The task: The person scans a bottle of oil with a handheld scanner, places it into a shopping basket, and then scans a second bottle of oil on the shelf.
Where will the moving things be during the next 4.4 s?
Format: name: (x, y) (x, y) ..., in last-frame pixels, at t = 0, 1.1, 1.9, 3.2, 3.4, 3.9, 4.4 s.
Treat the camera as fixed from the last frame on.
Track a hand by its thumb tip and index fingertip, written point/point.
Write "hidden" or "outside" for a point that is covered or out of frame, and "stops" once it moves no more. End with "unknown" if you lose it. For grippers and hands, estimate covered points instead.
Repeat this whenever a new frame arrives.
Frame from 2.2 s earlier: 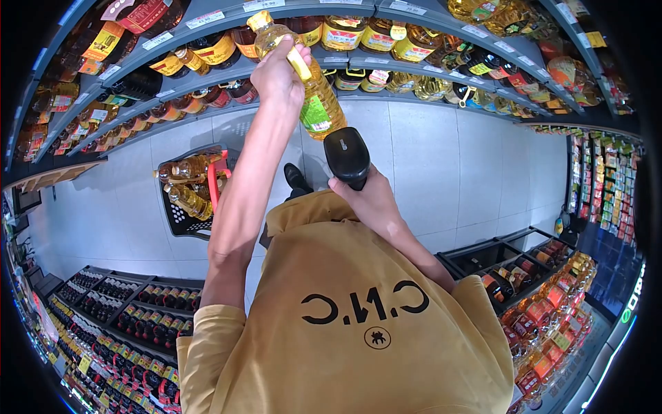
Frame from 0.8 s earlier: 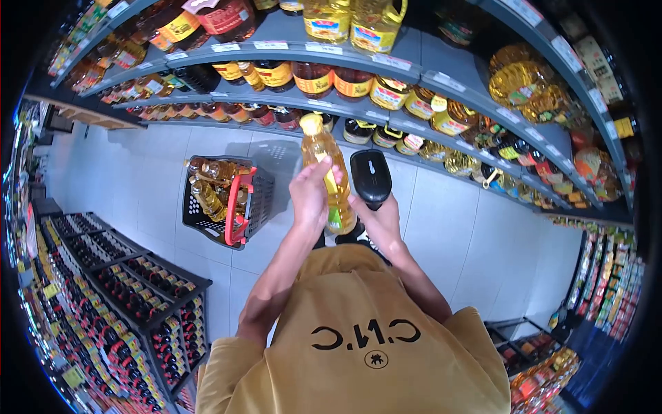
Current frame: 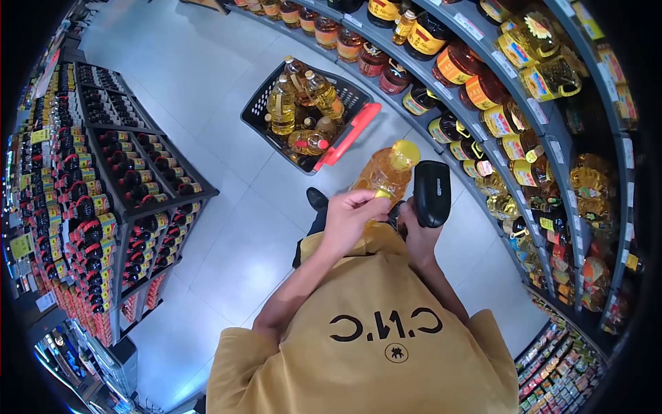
yellow-capped oil bottle with green label: (381, 178) (263, 133) (266, 101) (307, 103) stops
black handheld barcode scanner: (431, 194) (299, 114) (300, 104) (326, 106) (324, 109) stops
left hand: (383, 199)/(387, 200) (256, 146)/(263, 147) (260, 114)/(265, 111) (298, 110)/(300, 111) (299, 115)/(300, 116) stops
right hand: (403, 203)/(406, 205) (279, 122)/(283, 130) (291, 101)/(292, 105) (318, 102)/(319, 104) (318, 104)/(319, 106) stops

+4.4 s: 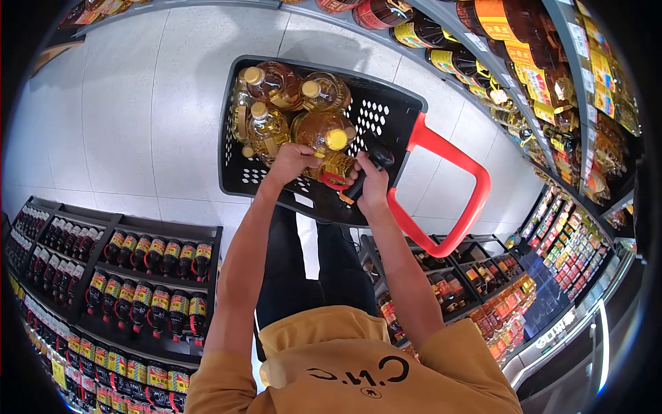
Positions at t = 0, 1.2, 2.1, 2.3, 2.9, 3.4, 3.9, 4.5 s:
black handheld barcode scanner: (375, 162) (391, 170) (393, 174) (395, 175) (399, 178) (436, 254) (470, 285) (490, 283)
left hand: (318, 162)/(316, 163) (333, 163)/(330, 164) (330, 163)/(328, 162) (329, 163)/(328, 162) (320, 165)/(318, 153) (312, 247)/(311, 240) (404, 269)/(403, 259) (470, 232)/(452, 212)
right hand: (361, 154)/(362, 157) (376, 164)/(377, 166) (378, 168)/(379, 171) unknown

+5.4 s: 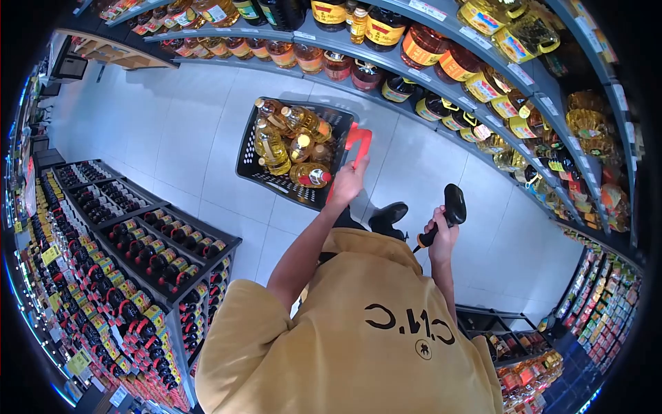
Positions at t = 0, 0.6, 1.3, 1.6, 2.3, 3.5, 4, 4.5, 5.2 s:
black handheld barcode scanner: (454, 205) (506, 218) (496, 209) (492, 208) (492, 202) (505, 217) (516, 220) (521, 204) (527, 200)
black shopping basket with red handle: (297, 151) (298, 153) (306, 155) (317, 160) (329, 163) (333, 160) (332, 162) (342, 157) (346, 159)
left hand: (367, 157)/(362, 175) (369, 157)/(352, 173) (383, 163)/(367, 179) (398, 168)/(384, 183) (416, 174)/(403, 186) (419, 170)/(405, 182) (414, 169)/(398, 179) (415, 160)/(412, 187) (420, 164)/(418, 188)
right hand: (439, 210)/(441, 209) (495, 221)/(495, 221) (483, 213)/(484, 214) (480, 213)/(481, 214) (480, 208)/(481, 208) (495, 220)/(493, 224) (506, 224)/(507, 224) (512, 206)/(513, 211) (519, 201)/(518, 207)

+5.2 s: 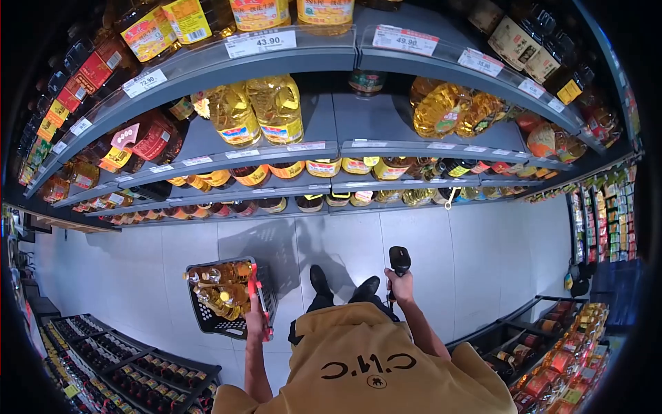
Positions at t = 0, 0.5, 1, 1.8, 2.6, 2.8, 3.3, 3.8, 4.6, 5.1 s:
black handheld barcode scanner: (399, 261) (427, 269) (469, 272) (477, 249) (488, 250) (489, 255) (496, 260) (506, 270) (517, 249) (512, 235)
black shopping basket with red handle: (230, 298) (259, 304) (311, 302) (321, 287) (351, 275) (365, 274) (399, 271) (423, 273) (439, 255) (431, 255)
left hand: (253, 296)/(261, 315) (276, 290)/(284, 310) (303, 281)/(309, 302) (308, 276)/(319, 286) (345, 268)/(349, 289) (358, 264)/(363, 286) (395, 258)/(397, 279) (423, 255)/(424, 276) (445, 257)/(447, 276) (442, 257)/(444, 269)
right hand: (387, 269)/(390, 274) (415, 277)/(417, 279) (461, 278)/(461, 281) (470, 253)/(471, 256) (479, 255)/(481, 258) (482, 259)/(484, 262) (489, 263)/(491, 266) (501, 274)/(502, 275) (511, 252)/(511, 256) (508, 240)/(508, 240)

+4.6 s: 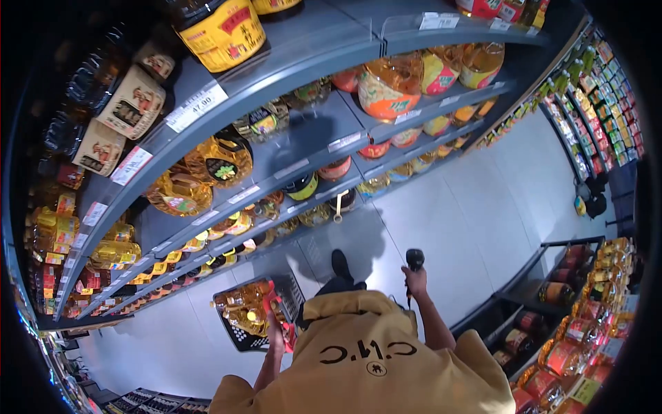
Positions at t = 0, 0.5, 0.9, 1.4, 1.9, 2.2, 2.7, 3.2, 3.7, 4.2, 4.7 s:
black handheld barcode scanner: (415, 260) (406, 240) (424, 230) (425, 227) (427, 228) (426, 230) (414, 230) (407, 229) stops
black shopping basket with red handle: (259, 313) (259, 311) (260, 297) (272, 299) (275, 315) (271, 315) (266, 313) (259, 311) (261, 312) (259, 313) (264, 311)
left hand: (268, 312)/(279, 329) (278, 309)/(286, 319) (280, 267)/(283, 274) (279, 271)/(276, 271) (275, 313)/(284, 322) (274, 312)/(278, 316) (273, 311)/(281, 314) (274, 311)/(285, 320) (275, 313)/(287, 324) (273, 310)/(286, 320) (280, 311)/(289, 323)
right hand: (403, 269)/(407, 273) (396, 252)/(402, 249) (416, 242)/(420, 238) (417, 240)/(423, 236) (421, 241)/(426, 239) (421, 242)/(426, 243) (408, 243)/(415, 240) (402, 243)/(409, 239) stops

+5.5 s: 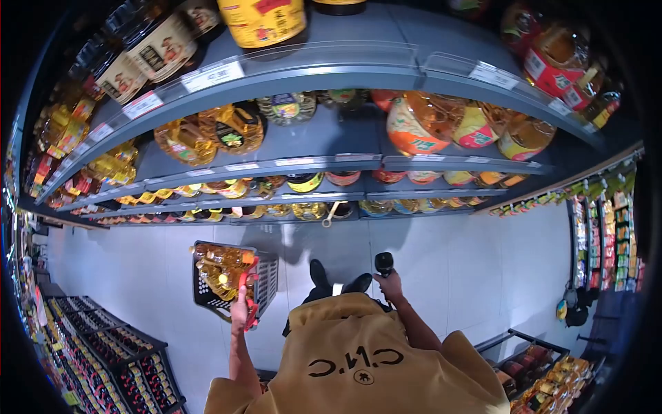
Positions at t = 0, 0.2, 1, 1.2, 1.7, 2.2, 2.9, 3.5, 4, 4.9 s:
black handheld barcode scanner: (384, 264) (384, 265) (344, 241) (334, 240) (348, 230) (348, 211) (335, 207) (344, 176) (352, 164) (349, 155)
black shopping basket with red handle: (234, 282) (237, 282) (210, 277) (208, 274) (221, 261) stops
pale oil bottle with dark blue and green label: (287, 107) (287, 107) (287, 107) (287, 107) (287, 107) (287, 107) (287, 107) (287, 107) (282, 111) (307, 117)
left hand: (242, 286)/(251, 303) (242, 288)/(250, 298) (245, 290)/(243, 297) (249, 284)/(240, 287) (298, 236)/(291, 232) (321, 214)/(317, 214) (313, 209)/(314, 209) (315, 102)/(312, 101) (313, 86)/(308, 88) (309, 93)/(311, 97)
right hand: (375, 275)/(382, 272) (375, 276)/(382, 272) (334, 256)/(344, 246) (327, 257)/(338, 246) (340, 246)/(350, 235) (343, 231)/(349, 216) (326, 226)/(334, 210) (330, 193)/(342, 186) (340, 179)/(351, 169) (339, 170)/(348, 162)

